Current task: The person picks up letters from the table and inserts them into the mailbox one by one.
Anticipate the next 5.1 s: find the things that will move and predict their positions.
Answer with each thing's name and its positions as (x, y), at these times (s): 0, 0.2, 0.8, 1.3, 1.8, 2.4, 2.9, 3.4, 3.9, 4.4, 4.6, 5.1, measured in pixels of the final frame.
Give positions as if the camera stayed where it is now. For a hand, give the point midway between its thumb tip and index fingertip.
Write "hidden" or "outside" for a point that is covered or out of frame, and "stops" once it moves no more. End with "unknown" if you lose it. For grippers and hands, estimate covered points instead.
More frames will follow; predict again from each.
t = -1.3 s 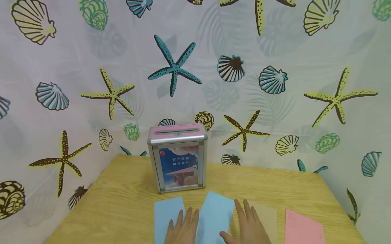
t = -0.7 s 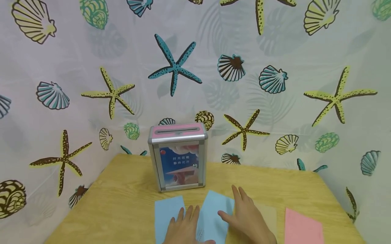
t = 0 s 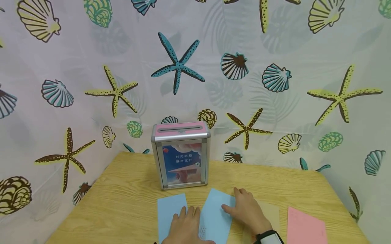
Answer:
light blue envelope: (216, 216) (216, 216) (216, 216) (216, 216) (216, 216) (216, 216) (218, 216) (218, 216) (215, 212) (212, 193) (205, 175) (201, 154)
left hand: (207, 219) (206, 219) (204, 223) (206, 227) (206, 228) (206, 229) (207, 229) (208, 228) (204, 210) (199, 192) (194, 179) (187, 157)
right hand: (228, 194) (229, 195) (227, 200) (228, 200) (227, 201) (228, 199) (231, 200) (235, 197) (231, 187) (225, 191) (224, 192) (217, 178)

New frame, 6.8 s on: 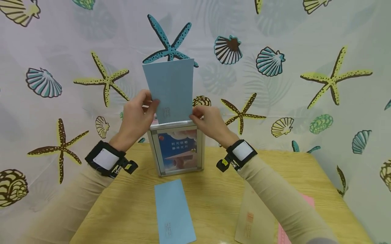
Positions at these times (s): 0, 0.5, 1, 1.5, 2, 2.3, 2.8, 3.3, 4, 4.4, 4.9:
light blue envelope: (171, 94) (173, 94) (175, 97) (173, 98) (173, 99) (175, 105) (175, 111) (175, 112) (178, 114) hidden hidden
left hand: (161, 101) (162, 99) (164, 101) (163, 107) (164, 107) (166, 104) (168, 101) (169, 109) (170, 114) (168, 118) (169, 147)
right hand: (192, 116) (190, 111) (191, 110) (190, 92) (192, 83) (193, 90) (192, 104) (191, 107) (190, 110) (193, 119) (202, 148)

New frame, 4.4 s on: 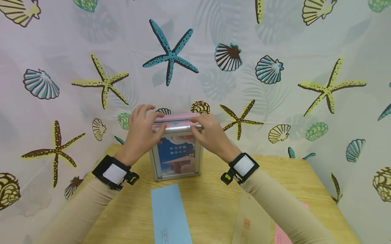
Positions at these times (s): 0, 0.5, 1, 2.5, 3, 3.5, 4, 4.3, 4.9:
left hand: (167, 122) (167, 151) (168, 176) (164, 195) (163, 195) stops
right hand: (192, 124) (200, 153) (206, 191) (191, 220) (190, 224) (190, 227) stops

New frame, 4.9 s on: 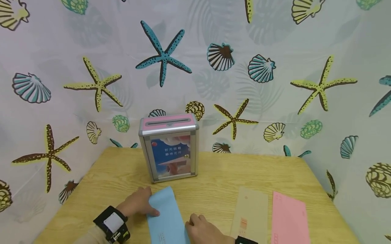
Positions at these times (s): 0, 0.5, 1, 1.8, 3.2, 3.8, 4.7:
light blue envelope: (166, 218) (169, 212) (170, 206) (173, 194) (181, 125) (164, 97) (164, 93)
left hand: (159, 199) (159, 190) (158, 184) (170, 204) (170, 150) (155, 108) (160, 106)
right hand: (187, 229) (190, 229) (195, 227) (194, 216) (196, 147) (185, 116) (184, 108)

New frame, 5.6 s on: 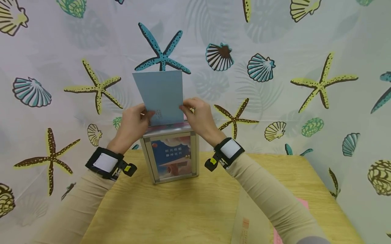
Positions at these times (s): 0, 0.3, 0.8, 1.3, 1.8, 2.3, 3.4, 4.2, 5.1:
light blue envelope: (161, 100) (161, 101) (163, 106) (164, 113) (165, 117) (167, 118) (168, 120) hidden hidden
left hand: (158, 111) (157, 114) (157, 118) (153, 107) (155, 108) (158, 112) (160, 117) (175, 144) (229, 191)
right hand: (182, 108) (181, 103) (181, 95) (181, 103) (181, 114) (182, 105) (179, 115) (209, 140) (264, 178)

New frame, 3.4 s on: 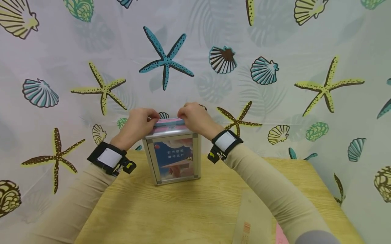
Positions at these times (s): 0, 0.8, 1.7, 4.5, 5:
pink envelope: (280, 236) (280, 236) (280, 236) hidden (282, 213)
left hand: (162, 119) (177, 145) (230, 193) unknown
right hand: (182, 117) (210, 143) (266, 182) unknown

